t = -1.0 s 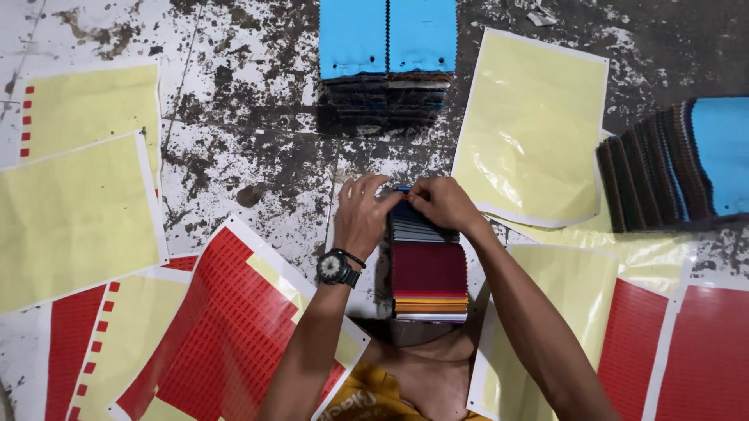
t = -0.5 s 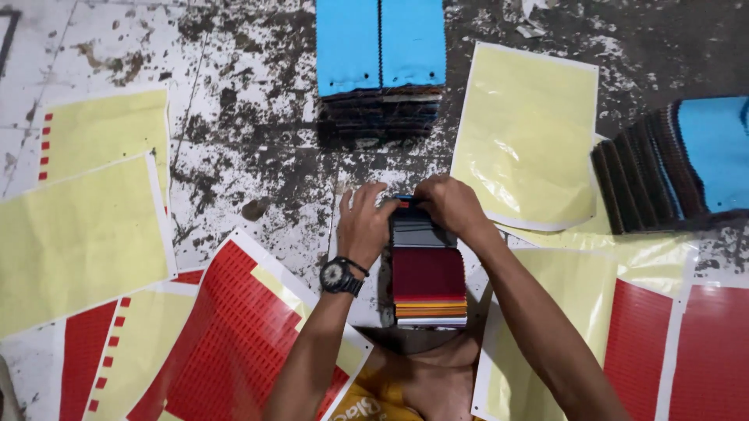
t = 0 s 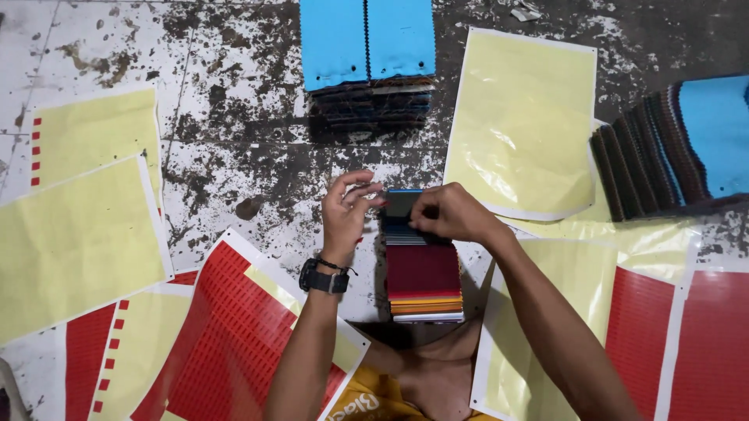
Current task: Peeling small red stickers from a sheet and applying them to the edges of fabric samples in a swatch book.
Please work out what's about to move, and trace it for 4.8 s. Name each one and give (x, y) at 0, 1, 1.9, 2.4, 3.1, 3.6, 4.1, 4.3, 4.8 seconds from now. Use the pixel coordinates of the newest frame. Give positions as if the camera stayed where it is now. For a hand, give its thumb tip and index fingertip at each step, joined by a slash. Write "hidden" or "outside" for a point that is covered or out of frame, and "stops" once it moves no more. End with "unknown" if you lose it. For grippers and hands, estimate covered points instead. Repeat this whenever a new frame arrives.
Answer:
small red sticker: hidden hidden hidden hidden (386, 228) (391, 222) (404, 203) (404, 205) hidden
left hand: (366, 199)/(370, 175) (379, 203)/(387, 185) (379, 206)/(393, 202) (373, 212)/(384, 205) (395, 175)/(408, 170) (392, 174)/(407, 172) (382, 202)/(383, 186) (394, 207)/(391, 187) (402, 208)/(391, 189)
right hand: (420, 226)/(419, 223) (410, 215)/(405, 213) (404, 206)/(407, 206) (419, 202)/(417, 198) (403, 222)/(398, 219) (399, 225)/(398, 225) (412, 208)/(414, 210) (410, 208)/(416, 210) (425, 214)/(420, 195)

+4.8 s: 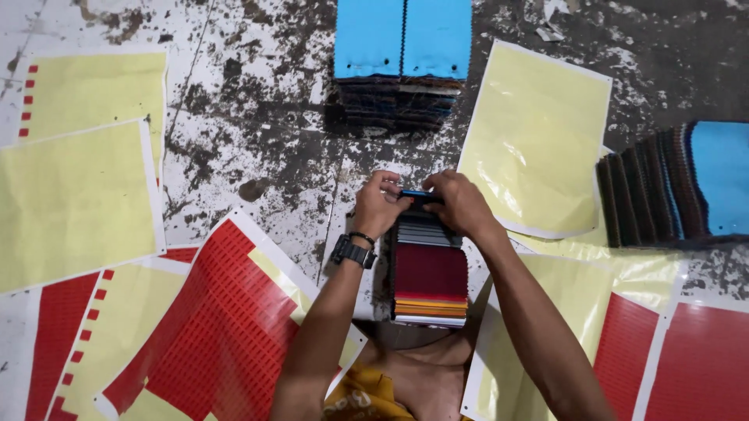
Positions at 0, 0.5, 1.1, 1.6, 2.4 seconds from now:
small red sticker: hidden (383, 215) (412, 193) (409, 196) hidden
left hand: (408, 201)/(398, 181) (393, 164)/(402, 163) (384, 165)/(385, 159) (397, 199)/(398, 182) (404, 194)/(399, 182)
right hand: (430, 209)/(428, 190) (430, 216)/(426, 210) (420, 198)/(418, 199) (415, 199)/(419, 203) (442, 197)/(445, 196)

